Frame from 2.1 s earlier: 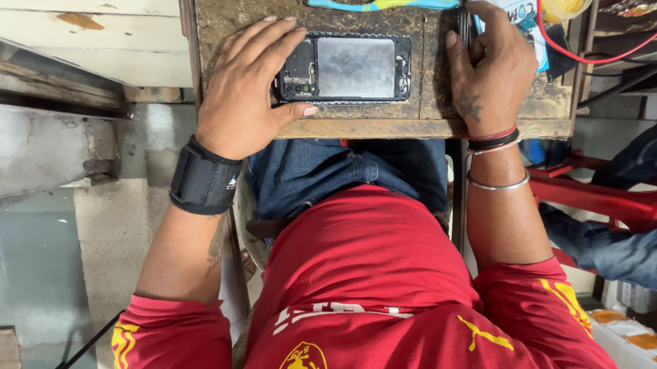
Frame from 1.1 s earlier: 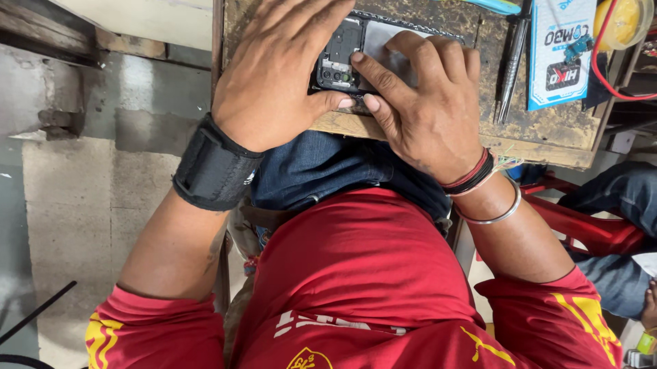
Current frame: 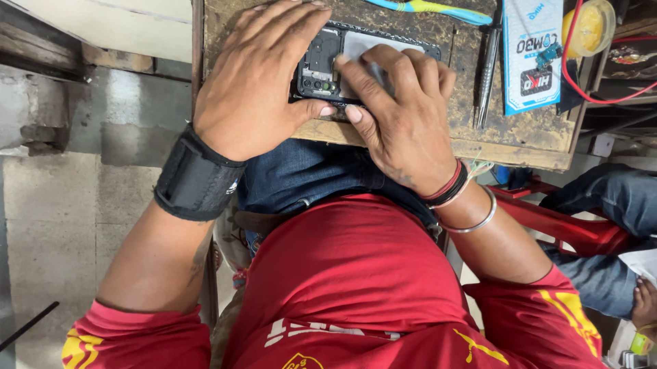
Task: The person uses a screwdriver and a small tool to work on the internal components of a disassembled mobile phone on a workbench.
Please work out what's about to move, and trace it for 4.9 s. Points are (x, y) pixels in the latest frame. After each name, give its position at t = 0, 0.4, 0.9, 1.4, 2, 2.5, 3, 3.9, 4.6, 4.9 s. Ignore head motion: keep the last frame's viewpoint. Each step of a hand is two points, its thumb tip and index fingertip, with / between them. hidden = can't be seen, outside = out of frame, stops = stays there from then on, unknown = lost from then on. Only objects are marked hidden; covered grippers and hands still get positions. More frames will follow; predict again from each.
silver precision screwdriver with black cap: (489, 68) (489, 68) (489, 68) (508, 69) (583, 113) (541, 126) (539, 124) (527, 37) (529, 52) (529, 53)
left hand: (329, 112)/(324, 3) (331, 110)/(327, 4) (332, 112)/outside (342, 124)/(326, 22) (370, 63)/outside outside outside (432, 57)/(427, 41) (428, 53)/(424, 40) (430, 50)/(423, 40)
right hand: (345, 110)/(346, 67) (352, 109)/(352, 65) (477, 100)/(486, 93) (507, 96)/(520, 81) (541, 121)/(561, 108) (493, 125)/(534, 121) (495, 119)/(533, 121) (497, 39)/(524, 35) (492, 48)/(531, 44) (488, 51)/(532, 44)

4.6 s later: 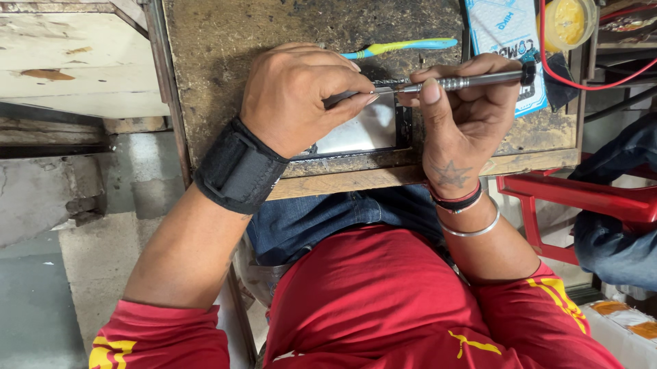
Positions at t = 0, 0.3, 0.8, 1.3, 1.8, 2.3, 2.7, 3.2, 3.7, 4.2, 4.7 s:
silver precision screwdriver with black cap: (460, 83) (460, 84) (458, 85) (509, 66) (493, 64) (466, 72) (463, 58) (452, 60) stops
left hand: (370, 98)/(363, 88) (372, 96)/(362, 88) (376, 110)/(371, 70) (368, 120)/(373, 83) (370, 118)/(372, 86) (367, 120)/(369, 85) (366, 120)/(372, 86) (362, 115)/(361, 84) stops
right hand: (428, 83)/(464, 73) (426, 86)/(465, 73) (424, 87)/(519, 47) (475, 79)/(589, 31) (457, 82)/(547, 36) (444, 80)/(506, 36) (447, 59)/(492, 1) (448, 56)/(487, 11) (444, 52)/(482, 7) (450, 42)/(483, 4) (436, 75)/(478, 30)

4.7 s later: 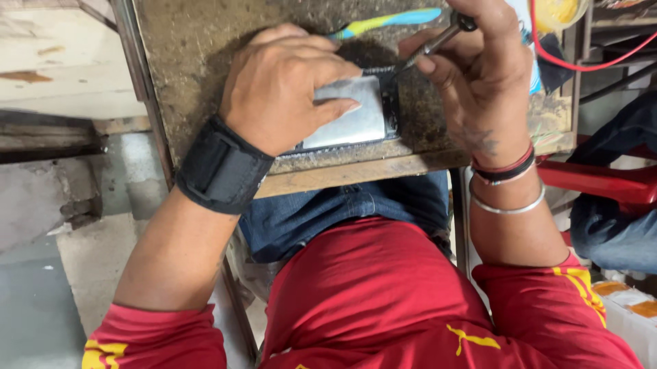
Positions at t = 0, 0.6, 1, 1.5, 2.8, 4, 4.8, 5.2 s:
silver precision screwdriver with black cap: (433, 45) (501, 91) (484, 95) (486, 91) (440, 62) (434, 72) (477, 34) (460, 31)
left hand: (350, 106)/(349, 73) (351, 106)/(349, 78) (351, 106)/(352, 74) (348, 105)/(346, 76) (354, 97)/(348, 85) (361, 101)/(350, 88) (354, 111)/(357, 72) (356, 113)/(356, 76)
right hand: (421, 57)/(460, 6) (470, 104)/(556, 72) (459, 106)/(538, 68) (462, 99)/(538, 61) (417, 73)/(510, 26) (406, 75)/(496, 41) (447, 72)/(534, 9) (431, 57)/outside

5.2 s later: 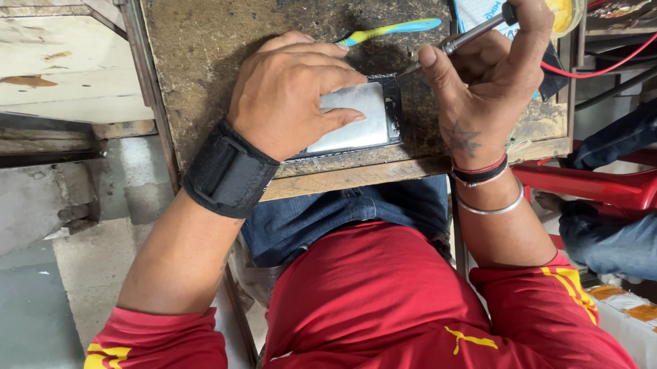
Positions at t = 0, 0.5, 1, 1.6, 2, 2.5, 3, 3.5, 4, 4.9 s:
silver precision screwdriver with black cap: (460, 41) (456, 44) (433, 58) (426, 60) (423, 54) (433, 45) (432, 42) (425, 54) (421, 51) outside
left hand: (358, 120)/(358, 84) (357, 118)/(357, 84) (357, 118)/(355, 85) (351, 121)/(353, 85) (352, 119)/(354, 81) (351, 114)/(353, 82) (355, 114)/(357, 79) (352, 118)/(353, 85) (350, 122)/(348, 89) (344, 74)/(340, 65)
right hand: (431, 66)/(514, 3) (423, 61)/(498, 4) (408, 72)/(455, 17) (412, 71)/(441, 26) (417, 49)/(445, 4) (412, 62)/(443, 14) (406, 63)/(440, 2) (400, 64)/outside (397, 67)/outside outside

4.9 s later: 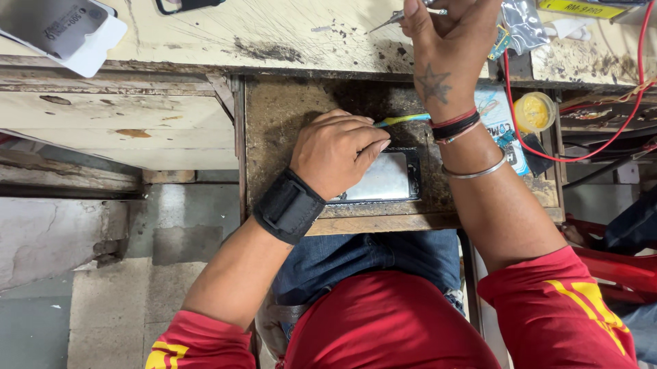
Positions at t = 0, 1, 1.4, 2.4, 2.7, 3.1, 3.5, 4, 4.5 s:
silver precision screwdriver with black cap: (423, 11) (433, 85) (429, 92) (487, 158) (483, 156) (473, 152) (464, 150) (452, 147) (450, 145)
left hand: (386, 143)/(383, 136) (376, 121)/(365, 103) (372, 119)/(366, 111) (379, 168)/(383, 135) stops
right hand: outside (408, 88)/(468, 55) (404, 99)/(460, 67) (464, 169)/(528, 139) (457, 158)/(522, 137) (447, 156)/(506, 133) (439, 155)/(474, 131) (442, 149)/(474, 115) (435, 141)/(472, 107)

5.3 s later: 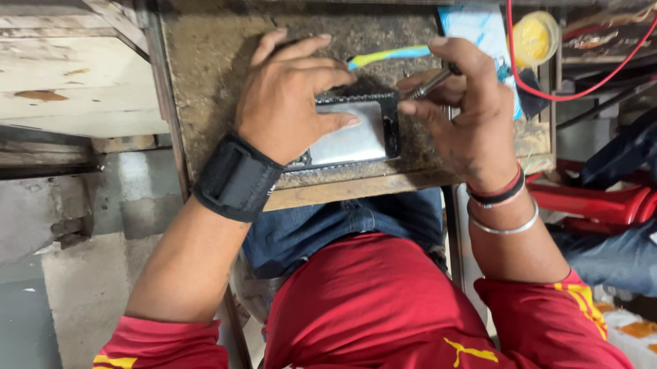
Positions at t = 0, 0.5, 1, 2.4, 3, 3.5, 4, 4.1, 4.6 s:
silver precision screwdriver with black cap: (429, 85) hidden hidden outside (405, 34) (403, 43) (478, 61) (484, 82) (471, 128)
left hand: (352, 124)/(348, 81) (348, 111)/(341, 84) (339, 88)/(336, 78) (338, 70)/(318, 35) (340, 72)/(330, 62) (342, 76)/(329, 65) (358, 108)/(346, 60) (356, 115)/(349, 70) (351, 123)/(350, 84)
right hand: (410, 97)/(444, 48) outside unknown

